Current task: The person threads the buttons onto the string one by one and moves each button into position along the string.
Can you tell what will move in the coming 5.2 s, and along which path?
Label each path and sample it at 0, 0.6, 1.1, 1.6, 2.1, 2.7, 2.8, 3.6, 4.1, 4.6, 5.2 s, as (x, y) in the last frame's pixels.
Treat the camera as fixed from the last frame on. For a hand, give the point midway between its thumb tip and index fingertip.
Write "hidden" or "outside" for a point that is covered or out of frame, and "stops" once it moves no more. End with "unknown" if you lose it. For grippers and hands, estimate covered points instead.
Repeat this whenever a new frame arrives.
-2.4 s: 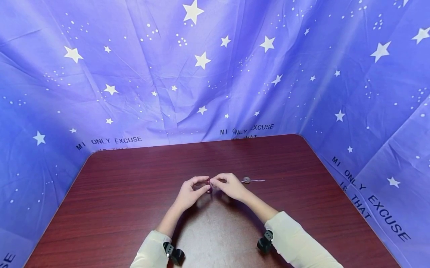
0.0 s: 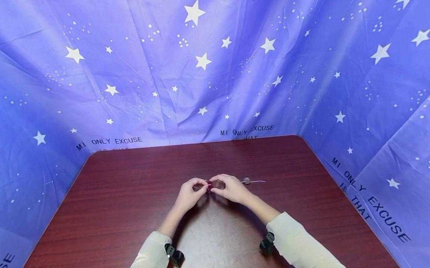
thin lilac string: (242, 182) (213, 184) (217, 183) (221, 182) (224, 181) (228, 180) stops
purple button: (211, 184) (216, 183) (222, 182) (226, 181) (230, 181) (234, 179) (235, 179) (242, 177) stops
left hand: (210, 187) (208, 187) (207, 187) (205, 188) (204, 189) stops
right hand: (214, 187) (219, 185) (225, 184) (229, 182) (233, 181) (237, 181) (237, 181) (244, 180) stops

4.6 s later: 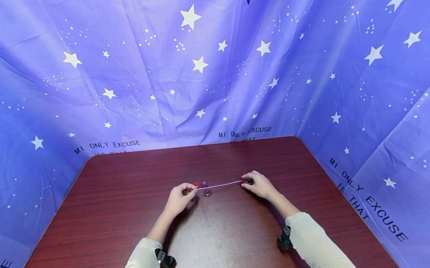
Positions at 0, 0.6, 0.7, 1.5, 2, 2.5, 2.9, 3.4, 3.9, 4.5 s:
thin lilac string: (228, 184) (228, 185) (228, 184) (227, 186) (222, 187) (210, 188) (236, 182) stops
left hand: (199, 192) (199, 192) (200, 192) (202, 190) (203, 190) (205, 191) stops
right hand: (245, 183) (244, 184) (244, 184) (236, 178) (223, 180) (215, 186) (210, 191) (208, 192) (210, 193) (212, 190)

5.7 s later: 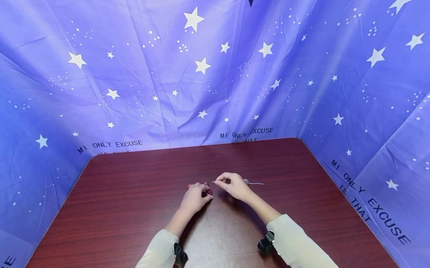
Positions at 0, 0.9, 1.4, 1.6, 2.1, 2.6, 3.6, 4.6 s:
dark magenta button: (209, 193) (210, 193) (208, 194) (207, 191) (205, 185) (205, 182) (207, 182) (209, 182)
left hand: (214, 195) (213, 195) (212, 196) (212, 194) (208, 187) (208, 182) (209, 182) (210, 184)

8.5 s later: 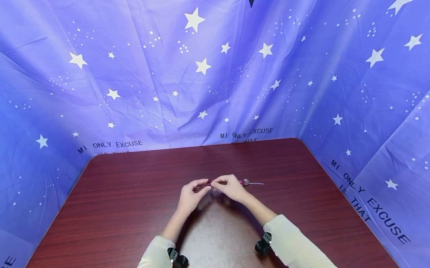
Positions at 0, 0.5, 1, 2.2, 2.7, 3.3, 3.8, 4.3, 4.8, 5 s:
thin lilac string: (253, 183) (253, 183) (253, 183) (211, 187) (215, 186) (220, 185) (224, 185) (227, 184) stops
dark magenta button: (210, 182) (209, 182) (210, 184) (214, 185) (219, 185) (225, 183) (229, 183) (233, 183) (236, 182) (237, 182)
left hand: (212, 185) (211, 186) (211, 186) (210, 189) (208, 190) (205, 190) stops
right hand: (214, 186) (214, 186) (213, 187) (217, 187) (221, 186) (228, 185) (232, 185) (236, 185) (239, 185) (240, 184)

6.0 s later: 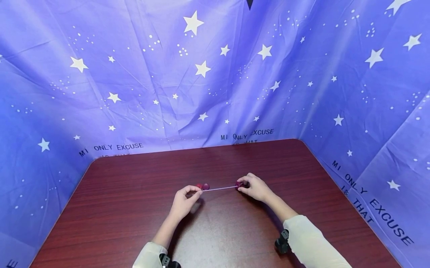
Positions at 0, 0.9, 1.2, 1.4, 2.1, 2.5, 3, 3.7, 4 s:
thin lilac string: (229, 187) (230, 189) (229, 189) (227, 189) (211, 189) stops
right hand: (241, 187) (238, 184) (232, 183) (226, 183) (214, 187) (212, 188) stops

